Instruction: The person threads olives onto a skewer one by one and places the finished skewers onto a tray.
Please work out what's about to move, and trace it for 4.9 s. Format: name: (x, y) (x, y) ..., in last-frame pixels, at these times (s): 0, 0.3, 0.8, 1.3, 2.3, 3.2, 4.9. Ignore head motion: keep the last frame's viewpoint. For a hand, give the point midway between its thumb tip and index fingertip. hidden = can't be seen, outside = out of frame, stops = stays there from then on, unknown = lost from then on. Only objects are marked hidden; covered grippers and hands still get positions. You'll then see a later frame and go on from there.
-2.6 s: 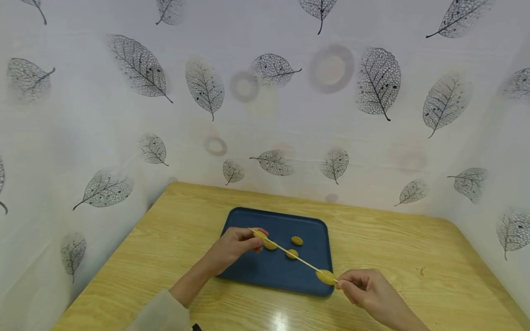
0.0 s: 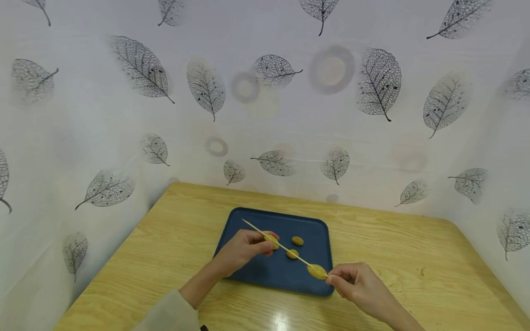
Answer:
wooden skewer: (287, 249) (286, 248) (285, 247) (284, 246) (281, 244) (279, 241) hidden
yellow-green olive: (317, 271) (316, 271) (315, 270) (313, 269) (310, 266) (308, 264) hidden
yellow-green olive: (271, 240) (271, 240) (274, 241) (275, 241) (279, 243) (281, 244) (286, 246)
left hand: (276, 246) (277, 246) (277, 247) (278, 248) (282, 249) (285, 250) (291, 252)
right hand: (326, 283) (325, 283) (324, 282) (321, 280) (318, 277) (317, 276) unknown

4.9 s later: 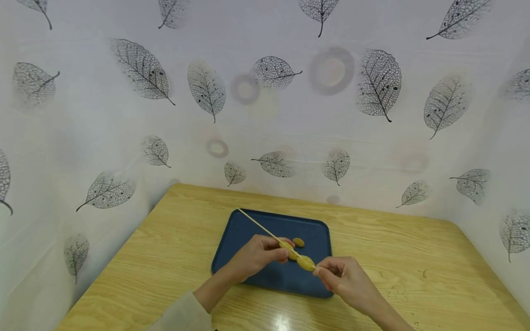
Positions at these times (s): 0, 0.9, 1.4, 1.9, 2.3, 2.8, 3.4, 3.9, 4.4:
wooden skewer: hidden (278, 233) (285, 228) (306, 239) (322, 244) (330, 248) (330, 249) (327, 251) (321, 260)
yellow-green olive: hidden (305, 257) (313, 252) (330, 262) (348, 269) (355, 275) (355, 274) (354, 277) (351, 284)
yellow-green olive: (287, 247) (287, 242) (295, 238) (312, 247) (330, 254) (338, 259) (338, 258) (336, 261) (331, 270)
yellow-green olive: hidden hidden (272, 247) (272, 247) (272, 247) (272, 247) (272, 247) (266, 241) (256, 236)
left hand: (291, 254) (292, 247) (273, 236) (262, 238) (269, 242) (273, 247) (274, 249) (269, 243) (259, 236)

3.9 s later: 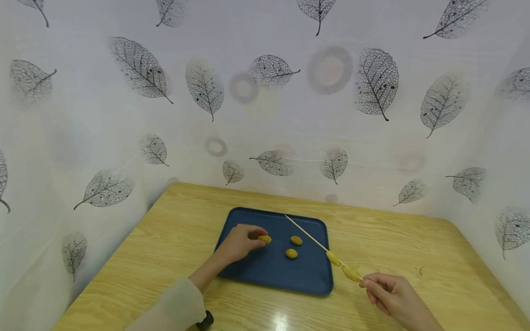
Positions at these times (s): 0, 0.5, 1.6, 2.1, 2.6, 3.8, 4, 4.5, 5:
wooden skewer: (325, 248) (319, 257) (304, 263) (303, 263) (302, 262) (299, 258) (298, 257) (296, 256) (294, 252)
yellow-green olive: (351, 274) (348, 281) (337, 286) (337, 286) (335, 286) (329, 282) (328, 281) (326, 279) (323, 276)
yellow-green olive: (334, 258) (328, 267) (317, 273) (317, 274) (316, 274) (310, 268) (309, 268) (307, 266) (304, 263)
yellow-green olive: (264, 239) (254, 234) (255, 234) (256, 234) (261, 236) (265, 236) stops
left hand: (267, 240) (257, 234) (258, 234) (259, 235) (264, 237) (268, 240) stops
right hand: (363, 286) (359, 292) (350, 297) (349, 296) (347, 296) (340, 291) (339, 291) (336, 290) (333, 287)

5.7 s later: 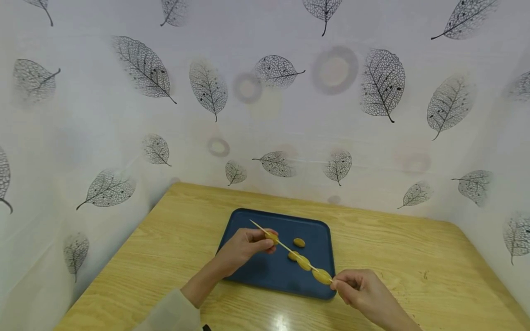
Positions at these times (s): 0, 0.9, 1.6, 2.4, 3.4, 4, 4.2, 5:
wooden skewer: (293, 252) (290, 250) (287, 247) (286, 246) (287, 244) (303, 245) (313, 246) (341, 246)
yellow-green olive: (322, 277) (318, 274) (316, 272) (315, 271) (315, 269) (332, 270) (340, 272) (365, 271)
yellow-green olive: (303, 263) (300, 260) (297, 257) (296, 256) (297, 255) (314, 256) (323, 257) (347, 255)
yellow-green olive: (272, 238) (275, 239) (276, 240) (279, 242) (282, 242) (297, 243) (308, 244) (331, 241)
left hand: (276, 240) (278, 242) (280, 243) (283, 246) (286, 244) (286, 240) (285, 241) (294, 253)
right hand: (332, 288) (328, 287) (326, 285) (324, 284) (326, 284) (344, 284) (354, 286) (376, 286)

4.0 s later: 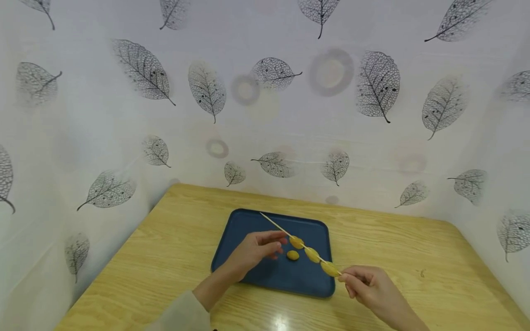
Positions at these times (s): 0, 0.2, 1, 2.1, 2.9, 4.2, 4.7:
wooden skewer: (301, 244) (311, 245) (338, 245) (335, 249) (314, 264) (310, 267) (308, 267)
yellow-green olive: (330, 268) (338, 270) (362, 270) (362, 274) (345, 286) (343, 290) (341, 289)
yellow-green olive: (312, 255) (320, 256) (345, 254) (343, 259) (324, 273) (324, 277) (321, 277)
yellow-green olive: (296, 242) (306, 243) (329, 239) (328, 246) (307, 262) (305, 266) (303, 266)
yellow-green olive: (292, 255) (292, 255) (292, 255) (278, 242) (257, 236) (263, 240) (262, 241)
left hand: (284, 239) (283, 240) (293, 252) (281, 242) (258, 233) (265, 239) (265, 240)
right hand: (341, 282) (351, 284) (373, 284) (373, 287) (358, 296) (356, 299) (354, 299)

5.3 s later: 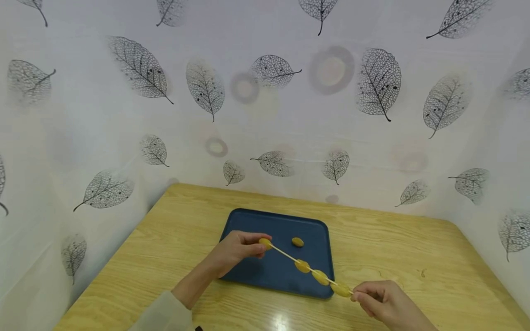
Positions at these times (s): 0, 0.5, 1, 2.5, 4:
wooden skewer: (307, 268) (305, 266) (304, 266) (299, 264) (295, 262)
yellow-green olive: (340, 290) (338, 289) (338, 289) (330, 289) (325, 286)
yellow-green olive: (320, 278) (319, 277) (318, 277) (311, 275) (306, 273)
yellow-green olive: (302, 267) (300, 265) (300, 265) (293, 263) (289, 261)
left hand: (268, 242) (270, 243) (272, 248) (268, 256) (270, 258)
right hand: (353, 299) (351, 301) (350, 300) (341, 298) (337, 297)

